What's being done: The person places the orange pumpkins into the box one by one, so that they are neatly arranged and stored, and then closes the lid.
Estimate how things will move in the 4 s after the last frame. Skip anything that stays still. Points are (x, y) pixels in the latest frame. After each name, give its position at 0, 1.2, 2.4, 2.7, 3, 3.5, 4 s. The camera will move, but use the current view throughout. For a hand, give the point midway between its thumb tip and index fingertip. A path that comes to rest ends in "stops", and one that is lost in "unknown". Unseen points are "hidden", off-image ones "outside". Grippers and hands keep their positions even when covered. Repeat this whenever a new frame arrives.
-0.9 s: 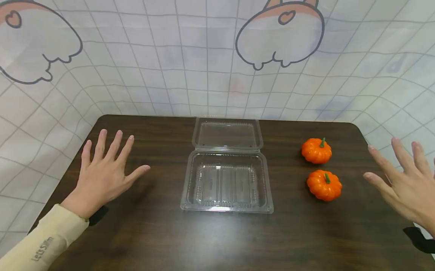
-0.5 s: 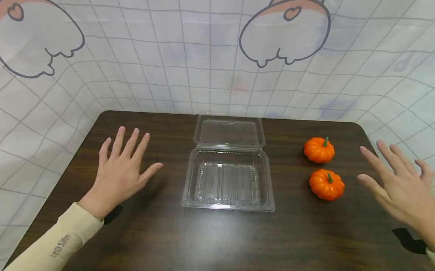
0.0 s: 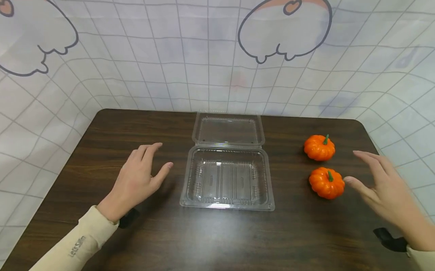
small orange pumpkin: (327, 183) (327, 183) (326, 179) (322, 173) (312, 162) (276, 151) (251, 146)
left hand: (167, 154) (184, 176) (189, 179) stops
right hand: (342, 162) (329, 180) (327, 179) (325, 173) (316, 165) (281, 154) (257, 148)

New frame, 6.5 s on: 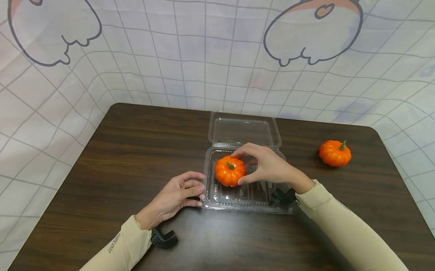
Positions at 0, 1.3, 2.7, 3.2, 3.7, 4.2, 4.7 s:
small orange pumpkin: (230, 171) (227, 182) stops
right hand: (233, 169) (231, 172) (284, 148) (316, 138) (337, 137) (345, 147) (343, 153)

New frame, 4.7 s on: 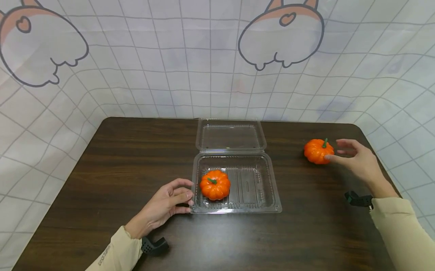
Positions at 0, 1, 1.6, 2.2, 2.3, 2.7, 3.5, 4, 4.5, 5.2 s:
small orange pumpkin: (319, 151) (317, 152) (319, 147) (308, 146) (304, 146) (296, 148) (277, 158) (263, 166) (255, 170) (248, 175)
right hand: (326, 148) (319, 150) (322, 146) (311, 144) (308, 145) (301, 147) (282, 156) (269, 164) (260, 168) (252, 173)

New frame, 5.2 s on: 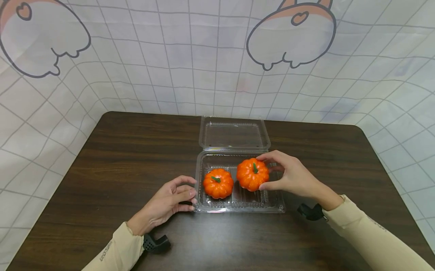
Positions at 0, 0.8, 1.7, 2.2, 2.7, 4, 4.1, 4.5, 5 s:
small orange pumpkin: (253, 175) (248, 179) (249, 187) (249, 191) stops
right hand: (256, 172) (250, 175) (249, 181) (250, 179) (256, 171) (290, 124) (290, 124) (287, 126) (281, 129)

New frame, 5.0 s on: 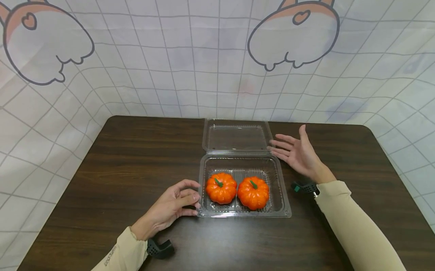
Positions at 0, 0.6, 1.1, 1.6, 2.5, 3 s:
clear plastic clamshell box lid: (238, 136) (238, 136) (236, 136) (237, 136) (239, 126) hidden
right hand: (286, 130) (277, 130) (268, 130) (264, 129) (270, 119) unknown

